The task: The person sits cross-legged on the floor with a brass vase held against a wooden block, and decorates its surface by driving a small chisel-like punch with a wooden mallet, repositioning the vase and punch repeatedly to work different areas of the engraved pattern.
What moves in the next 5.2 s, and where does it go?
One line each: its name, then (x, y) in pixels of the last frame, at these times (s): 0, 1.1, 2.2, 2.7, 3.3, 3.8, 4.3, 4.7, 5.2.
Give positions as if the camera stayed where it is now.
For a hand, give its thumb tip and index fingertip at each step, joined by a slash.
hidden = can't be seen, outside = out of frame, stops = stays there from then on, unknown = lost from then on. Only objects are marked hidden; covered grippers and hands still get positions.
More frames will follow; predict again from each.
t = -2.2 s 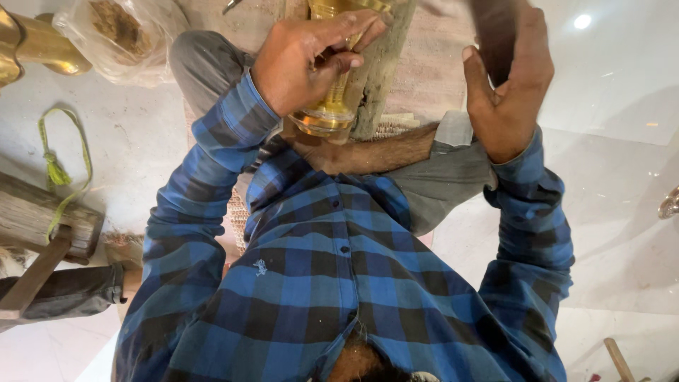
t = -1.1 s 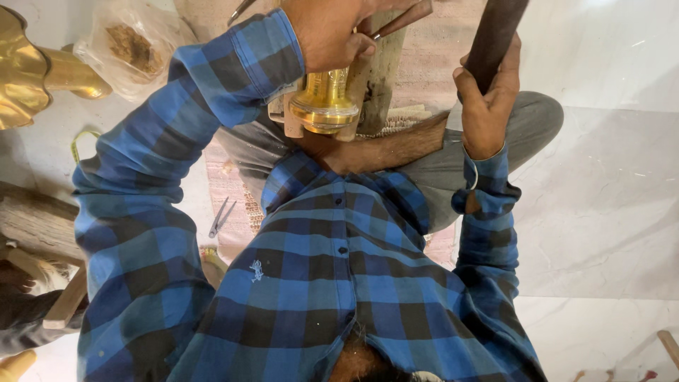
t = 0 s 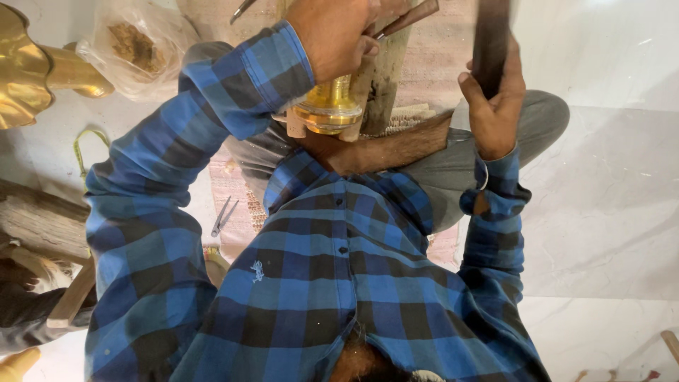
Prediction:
flat wooden mallet stick: (491, 40) (508, 44) (493, 45) (515, 45) (527, 41) (515, 23) outside outside outside
small chisel punch: (407, 20) (410, 22) (408, 33) (405, 34) (401, 32) (355, 24) (376, 22) (382, 19) (389, 20)
left hand: (378, 49)/(362, 31) (381, 54)/(402, 6) (380, 60)/(406, 23) (377, 63)/(392, 30) (374, 61)/(392, 22) (356, 53)/(360, 7) (371, 58)/outside (374, 57)/outside (380, 58)/outside
right hand: (462, 70)/(502, 21) (473, 87)/(513, 40) (485, 95)/(506, 57) (500, 90)/(531, 49) (498, 93)/(528, 45) (497, 70)/(531, 38) (512, 20)/outside (477, 5)/outside (479, 8)/outside

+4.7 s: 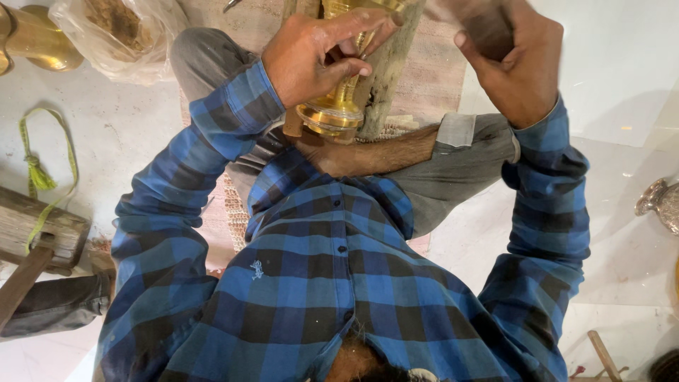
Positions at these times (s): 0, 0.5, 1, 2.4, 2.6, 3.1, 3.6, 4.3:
flat wooden mallet stick: (483, 23) (453, 20) (444, 27) (514, 45) (494, 46) (529, 37) (565, 28) (423, 19)
small chisel punch: (380, 38) (387, 39) (393, 50) (358, 33) (355, 33) (346, 44) (347, 34) (351, 39)
left hand: (368, 71)/(386, 12) (373, 73)/(395, 12) (375, 81)/(398, 26) (363, 64)/(357, 15) (366, 72)/(354, 11) (364, 70)/(344, 22) stops
right hand: (463, 39)/(483, 28) (463, 40)/(474, 28) (464, 48)/(475, 42) (481, 69)/(504, 48) (481, 73)/(511, 28) (535, 44)/(549, 7) (546, 46)/(554, 25) (551, 51)/(562, 42)

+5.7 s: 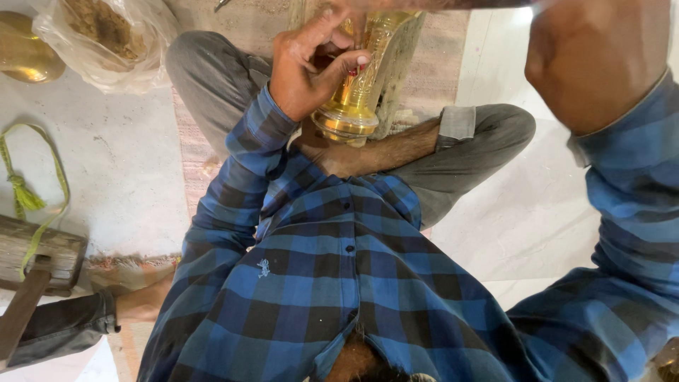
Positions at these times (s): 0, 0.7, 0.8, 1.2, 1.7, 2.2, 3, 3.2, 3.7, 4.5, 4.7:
flat wooden mallet stick: (456, 4) (558, 1) outside outside hidden hidden hidden hidden hidden (571, 6) outside
small chisel punch: (359, 28) (365, 22) (365, 23) (343, 20) (344, 14) (345, 15) (345, 19) (344, 18) (344, 19) (352, 16) (351, 19)
left hand: (365, 56)/outside (372, 53)/outside (371, 53)/outside (362, 48)/outside (364, 42)/outside (361, 45)/outside (364, 46)/outside (363, 46)/outside (361, 46)/outside (350, 51)/outside (348, 54)/outside
right hand: (549, 29)/(547, 28) (546, 24)/(538, 12) (557, 23)/(539, 6) (587, 12)/outside outside (564, 1)/outside outside (542, 2)/outside (555, 5)/outside (559, 29)/outside (546, 32)/outside

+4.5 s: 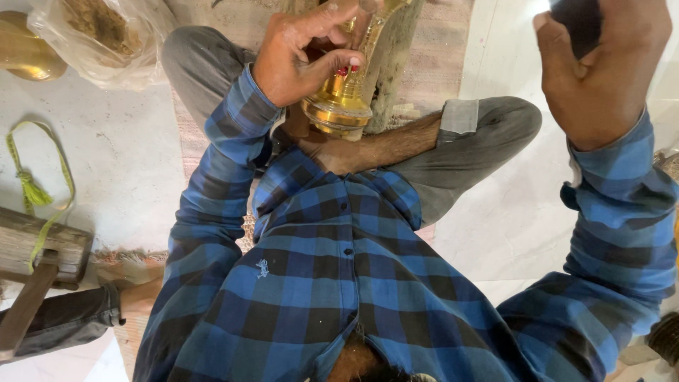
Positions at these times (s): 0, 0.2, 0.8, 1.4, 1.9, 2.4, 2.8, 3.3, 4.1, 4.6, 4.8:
flat wooden mallet stick: (578, 21) (486, 7) (569, 26) (429, 46) (488, 32) (514, 23) (538, 23) (534, 20) outside outside outside
small chisel punch: (361, 25) (359, 28) (352, 29) (358, 35) (367, 35) (379, 29) (386, 32) (396, 26) (406, 24) stops
left hand: (357, 59)/(355, 6) (356, 62)/(355, 9) (352, 60)/(346, 6) (353, 68)/(356, 14) (354, 63)/(369, 11) (360, 59)/(381, 4) (367, 65)/(391, 10) (375, 61)/(396, 10) (384, 57)/outside stops
right hand: (566, 43)/outside (552, 46)/outside (541, 41)/outside (464, 97)/(473, 54) (512, 75)/(526, 27) (513, 51)/(525, 4) (523, 58)/outside (536, 55)/outside (546, 56)/outside (561, 43)/outside (565, 43)/outside

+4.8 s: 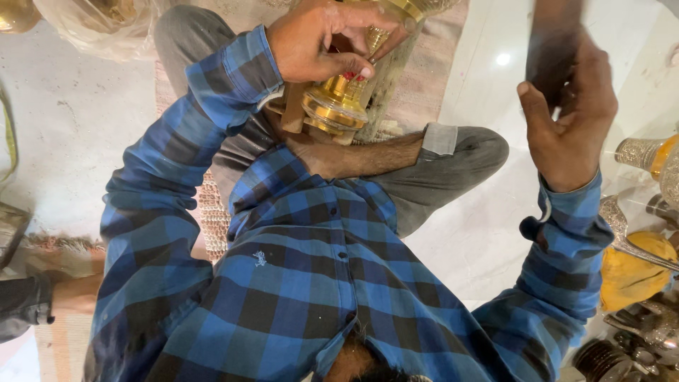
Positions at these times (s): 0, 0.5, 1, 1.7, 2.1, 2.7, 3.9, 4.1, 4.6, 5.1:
flat wooden mallet stick: (554, 45) (537, 32) (528, 25) (506, 17) (454, 25) (507, 12) (494, 38) (512, 86) (603, 207) (475, 176)
small chisel punch: (388, 44) (379, 44) (367, 41) (360, 40) (354, 40) (350, 40) (323, 0) outside outside outside
left hand: (368, 70)/(399, 22) (365, 69)/(396, 16) (356, 68)/(384, 17) (352, 69)/(382, 13) (348, 62)/(376, 21) (344, 67)/(377, 21) (343, 18)/outside outside outside outside
right hand: (528, 85)/(567, 26) (519, 78)/(557, 13) (512, 66)/outside (511, 63)/(524, 4) (515, 62)/(501, 13) (516, 59)/outside (503, 100)/(528, 47) (487, 140)/(520, 109) (591, 166)/(596, 172) (448, 222)/(445, 215)

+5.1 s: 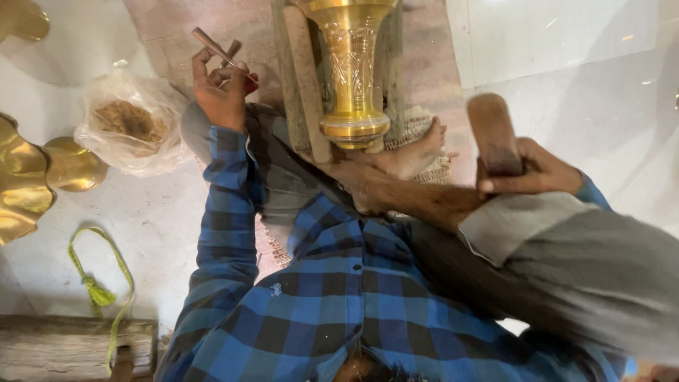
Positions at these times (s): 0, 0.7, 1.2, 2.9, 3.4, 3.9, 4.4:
engraved brass vase: (351, 51) (351, 51) (351, 51) outside outside outside outside
flat wooden mallet stick: (493, 136) (586, 158) (546, 188) hidden outside outside outside
small chisel punch: (219, 50) (223, 50) (223, 39) hidden (317, 1) (334, 44) (350, 16)
left hand: (246, 44)/(214, 21) (253, 53)/(227, 36) (255, 30)/(226, 17) unknown
right hand: (485, 191)/(479, 186) (559, 217)/(549, 221) (558, 127)/(536, 153) (414, 127)/(423, 92) outside outside (512, 20)/(505, 8)

